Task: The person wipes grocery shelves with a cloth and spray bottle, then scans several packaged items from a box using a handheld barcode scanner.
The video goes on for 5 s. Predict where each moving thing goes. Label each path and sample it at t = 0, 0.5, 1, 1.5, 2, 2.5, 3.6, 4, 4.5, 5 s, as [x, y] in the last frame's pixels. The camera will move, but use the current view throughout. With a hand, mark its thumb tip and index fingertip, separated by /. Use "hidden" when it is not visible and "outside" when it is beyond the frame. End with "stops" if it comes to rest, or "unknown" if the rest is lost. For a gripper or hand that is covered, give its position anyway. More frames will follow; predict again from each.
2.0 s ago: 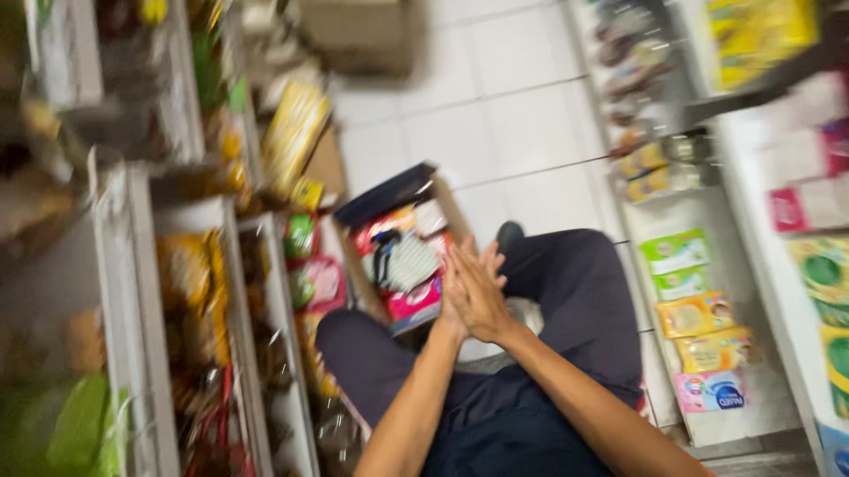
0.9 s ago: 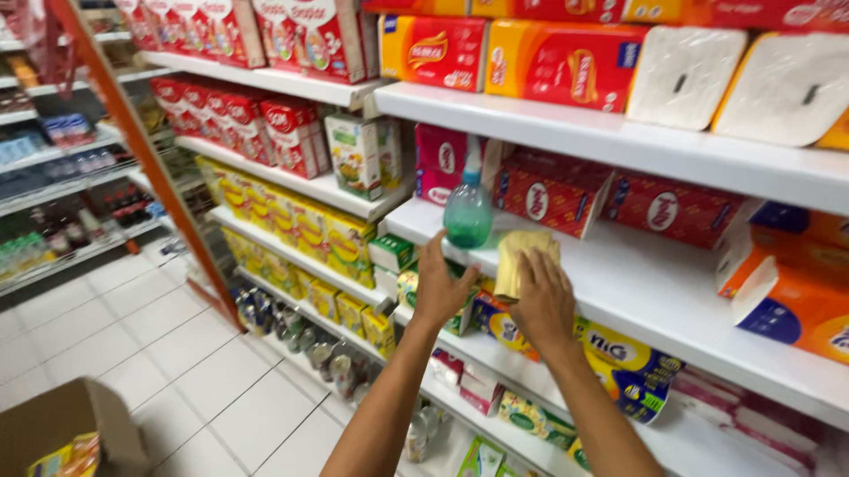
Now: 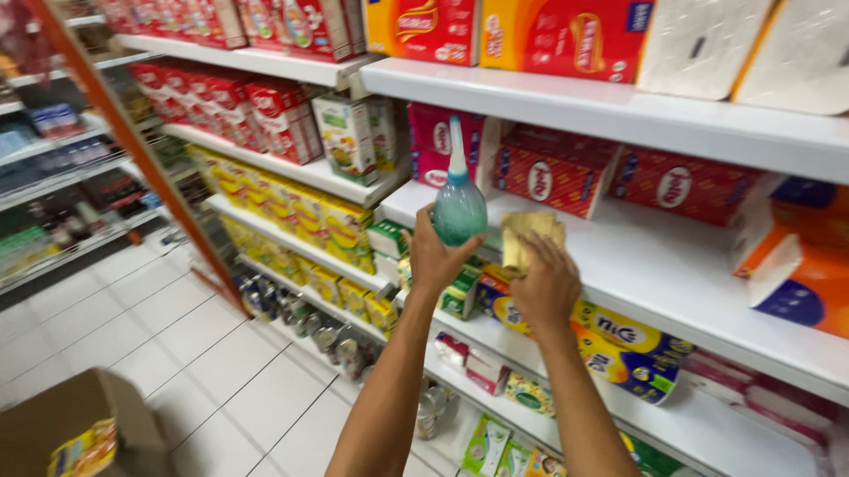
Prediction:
teal spray bottle: [459, 204] [297, 448] outside hidden hidden hidden hidden hidden hidden hidden
yellow cloth: [531, 238] [332, 402] outside hidden hidden hidden hidden hidden hidden hidden
left hand: [482, 238]/[434, 208] [318, 457]/[266, 413] outside unknown
right hand: [521, 269]/[521, 236] [358, 409]/[350, 399] outside unknown

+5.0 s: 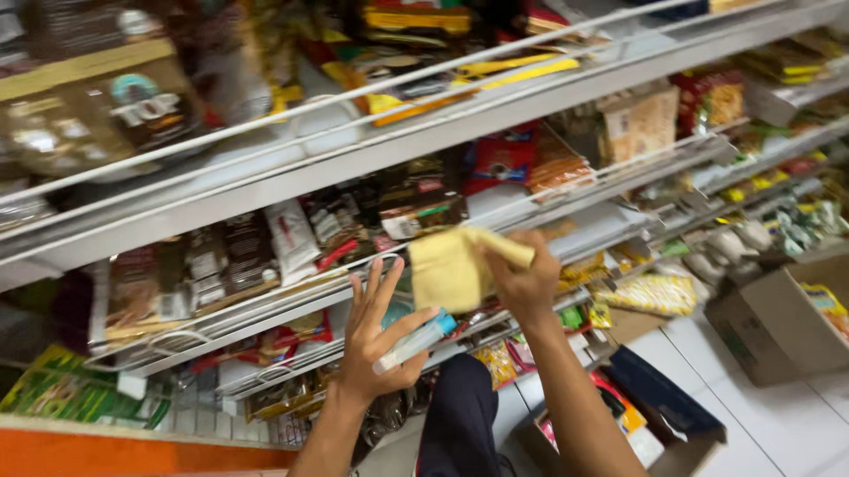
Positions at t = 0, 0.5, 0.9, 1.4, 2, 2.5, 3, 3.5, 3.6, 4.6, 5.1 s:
teal spray bottle: [406, 334] [453, 310] [460, 326] [457, 350] outside outside [505, 422] [482, 404] [498, 416] outside outside
yellow cloth: [458, 266] [508, 229] [562, 246] [510, 304] [560, 465] [560, 464] [644, 371] [519, 348] [535, 383] outside outside
left hand: [421, 339]/[435, 311] [469, 316]/[487, 289] [471, 337]/[491, 313] [467, 348]/[484, 324] outside/[553, 465] outside/[551, 467] [505, 412]/[516, 364] [481, 391]/[482, 346] [499, 402]/[504, 363] outside outside
right hand: [495, 234]/[520, 231] [474, 234]/[538, 196] [564, 241]/[605, 224] [534, 315]/[540, 291] [576, 464]/[581, 443] outside [634, 381]/[643, 367] [529, 389]/[521, 351] [543, 406]/[539, 387] outside outside

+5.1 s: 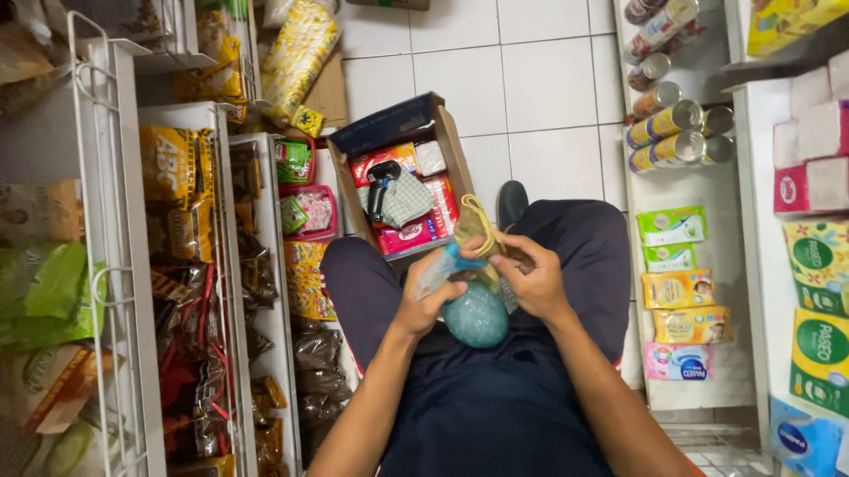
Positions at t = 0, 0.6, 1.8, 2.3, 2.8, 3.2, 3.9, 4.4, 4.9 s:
teal spray bottle: [472, 307] [444, 294] [511, 251] outside outside outside outside outside outside
yellow cloth: [478, 236] [479, 251] [569, 221] outside outside outside outside outside outside
left hand: [462, 288]/[472, 255] [429, 265]/[413, 244] [515, 219]/[523, 189] outside outside outside outside outside outside
right hand: [492, 261]/[491, 236] [484, 241]/[487, 238] [589, 198]/[601, 186] outside outside outside outside outside outside

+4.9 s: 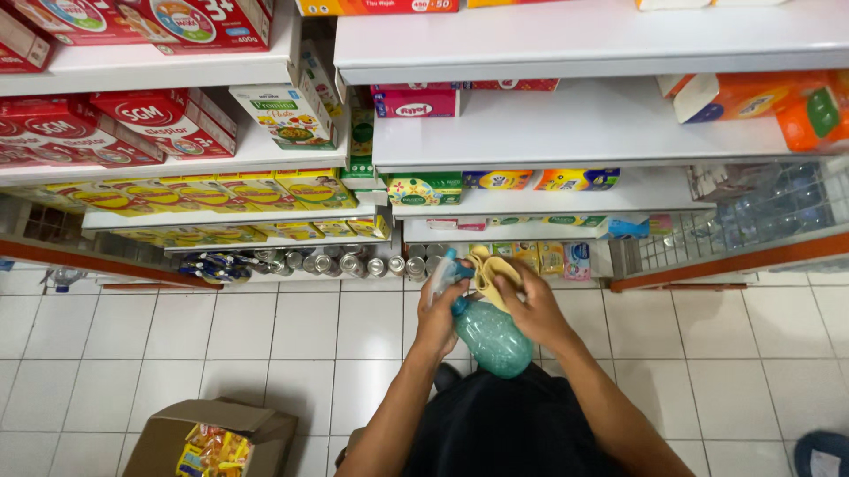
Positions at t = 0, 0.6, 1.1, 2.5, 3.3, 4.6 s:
teal spray bottle: [488, 331] [457, 249] [470, 239] [579, 226] [513, 232] [381, 227]
yellow cloth: [494, 277] [541, 242] [551, 238] [695, 212] [596, 142] [390, 138]
left hand: [465, 283]/[465, 264] [457, 182]/[454, 184] [482, 173]/[477, 178] [608, 184]/[607, 176] [521, 203]/[523, 179] [379, 192]/[379, 172]
right hand: [497, 282]/[493, 264] [551, 221]/[541, 214] [573, 216]/[556, 210] [709, 221]/[705, 206] [584, 182]/[592, 144] [398, 181]/[383, 152]

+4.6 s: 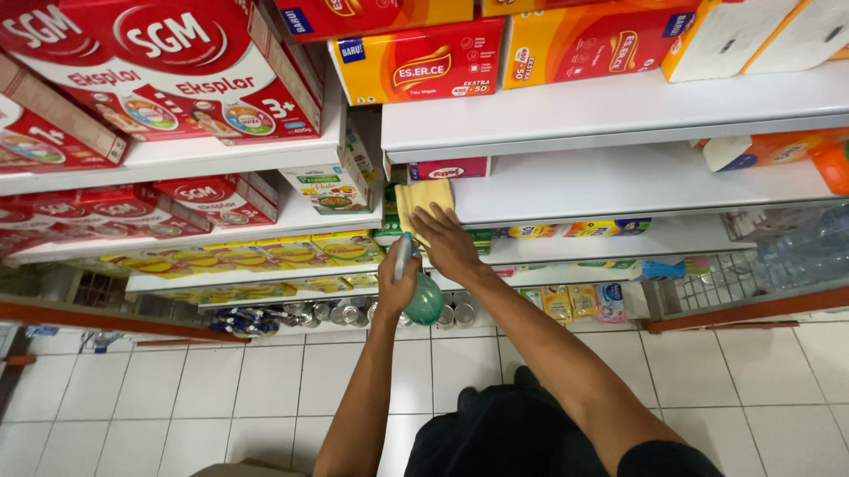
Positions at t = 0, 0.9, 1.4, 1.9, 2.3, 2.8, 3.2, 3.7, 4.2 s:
teal spray bottle: [421, 291] [442, 285] [549, 284] [619, 271] [649, 273] [664, 275] [601, 300] [460, 444] [439, 453]
yellow cloth: [423, 204] [460, 195] [712, 187] [817, 182] outside outside [739, 222] [498, 374] [395, 471]
left hand: [417, 258]/[415, 238] [440, 255]/[434, 234] [551, 257]/[552, 238] [631, 243]/[637, 216] [659, 246]/[667, 219] [667, 248]/[675, 219] [578, 280]/[572, 268] [439, 415]/[429, 408] [428, 415]/[416, 397]
right hand: [433, 244]/[417, 218] [452, 238]/[434, 219] [655, 229]/[641, 207] [671, 234]/[658, 211] [833, 249]/[838, 221] [761, 233]/[770, 207] [589, 277]/[579, 263] [484, 336]/[477, 338] [431, 409]/[428, 394]

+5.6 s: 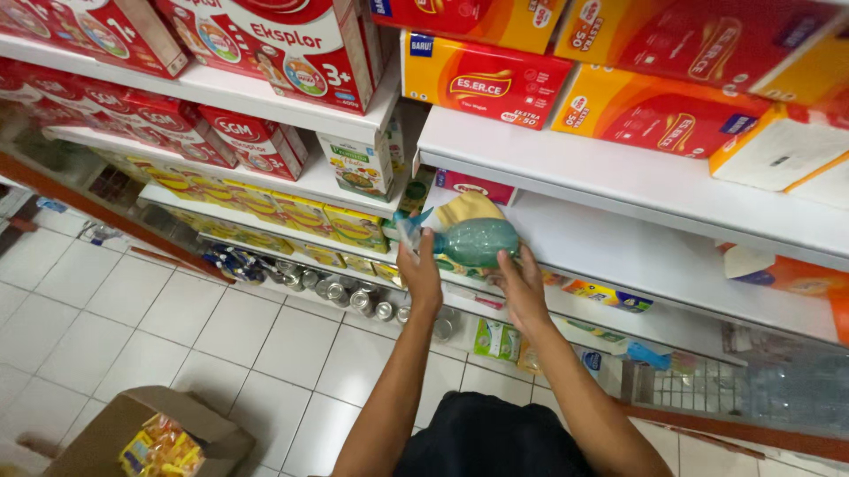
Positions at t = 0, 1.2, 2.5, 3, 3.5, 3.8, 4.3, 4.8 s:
teal spray bottle: [471, 241] [485, 217] hidden hidden hidden hidden hidden hidden
left hand: [424, 235]/[421, 227] [433, 247]/[425, 238] outside outside outside outside outside outside
right hand: [502, 257]/[502, 242] [495, 272]/[504, 260] outside/[391, 472] outside outside outside outside outside

